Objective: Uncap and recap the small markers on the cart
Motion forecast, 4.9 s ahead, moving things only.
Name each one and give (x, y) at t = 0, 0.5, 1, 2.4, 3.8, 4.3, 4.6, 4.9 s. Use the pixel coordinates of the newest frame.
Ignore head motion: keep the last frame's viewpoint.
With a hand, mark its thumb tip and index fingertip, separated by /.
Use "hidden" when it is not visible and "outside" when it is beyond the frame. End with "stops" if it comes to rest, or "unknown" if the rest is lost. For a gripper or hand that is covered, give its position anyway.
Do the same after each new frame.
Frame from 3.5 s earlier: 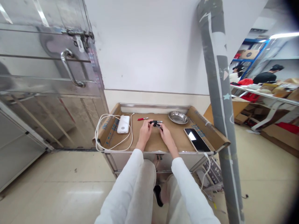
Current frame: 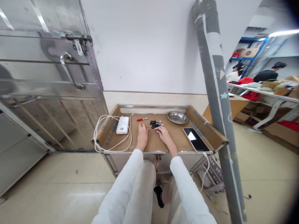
red-capped marker: (142, 119) (142, 119) (142, 119) (144, 120) (154, 129) stops
left hand: (148, 128)/(148, 127) (156, 132)/(156, 131) (153, 130)/(154, 130) (143, 124)/(143, 118) (156, 130)/(156, 129) (154, 127)/(153, 122) (152, 126)/(153, 121) (151, 127)/(153, 123)

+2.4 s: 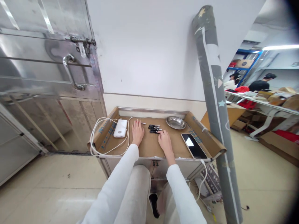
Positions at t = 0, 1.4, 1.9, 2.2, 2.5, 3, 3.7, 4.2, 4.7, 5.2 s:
red-capped marker: (142, 123) (152, 134) (153, 131) (153, 130) (153, 132) stops
left hand: (141, 128)/(142, 122) (154, 135)/(154, 133) (152, 131)/(152, 126) (151, 130)/(152, 125) (150, 131)/(151, 128) (151, 133)/(153, 132) (151, 133)/(154, 133) (151, 134)/(152, 135) (144, 131)/(145, 130) (145, 133)/(144, 127)
right hand: (161, 135)/(157, 133) (157, 136)/(153, 129) (157, 134)/(155, 131) (157, 135)/(154, 133) (158, 135)/(155, 132) (162, 133)/(160, 133) (157, 135)/(155, 132) (157, 135)/(156, 135) (162, 133)/(161, 132) (164, 135)/(164, 130)

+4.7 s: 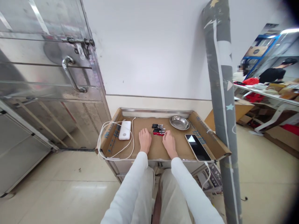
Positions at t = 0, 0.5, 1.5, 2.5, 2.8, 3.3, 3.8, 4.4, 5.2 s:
left hand: (149, 133)/(149, 131) (149, 135)/(148, 128) (150, 136)/(148, 129) (156, 137)/(156, 136) (156, 136)/(156, 135) (156, 135)/(155, 134) (155, 134)/(155, 134) (157, 135)/(158, 135) (160, 139)/(160, 136)

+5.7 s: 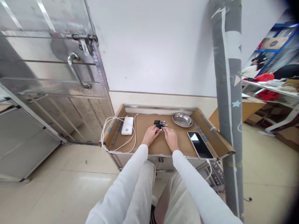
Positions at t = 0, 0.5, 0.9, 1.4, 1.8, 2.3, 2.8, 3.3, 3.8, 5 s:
red-capped marker: (159, 130) (156, 128) (146, 127) stops
black-capped marker: (161, 126) (161, 126) (161, 126) (161, 126) (160, 128) (160, 129) (162, 128) (161, 128) (160, 129) (155, 127)
left hand: (159, 132)/(159, 131) (157, 129)/(156, 128) (150, 126)/(151, 127) (154, 129)/(155, 128) (157, 130)/(157, 129) (159, 130)/(160, 131) (162, 132)/(163, 127) (160, 130)/(161, 128) (159, 130)/(160, 128) (149, 136)/(151, 136)

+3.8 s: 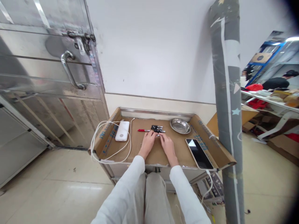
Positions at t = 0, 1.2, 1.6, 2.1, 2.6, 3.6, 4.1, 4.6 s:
black-capped marker: (157, 135) (152, 133) (152, 134) (151, 134) (155, 135) (153, 133) (157, 134) (156, 135)
left hand: (156, 137)/(157, 134) (145, 143)/(148, 143) (155, 139)/(156, 140) (152, 138)/(153, 139) (154, 134)/(157, 133) (156, 136)/(157, 136) (155, 136)/(158, 133) (156, 137)/(156, 135)

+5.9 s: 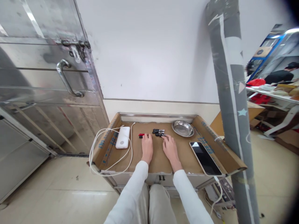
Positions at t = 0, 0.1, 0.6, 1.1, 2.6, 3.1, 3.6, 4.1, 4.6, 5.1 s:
left hand: (149, 139)/(151, 137) (149, 139)/(151, 137) (156, 136)/(159, 134) (156, 137)/(159, 135) (160, 140)/(162, 140) (160, 140)/(162, 139) (160, 141)/(163, 140) (159, 140)/(162, 140) (160, 140)/(162, 140) (162, 143)/(164, 136)

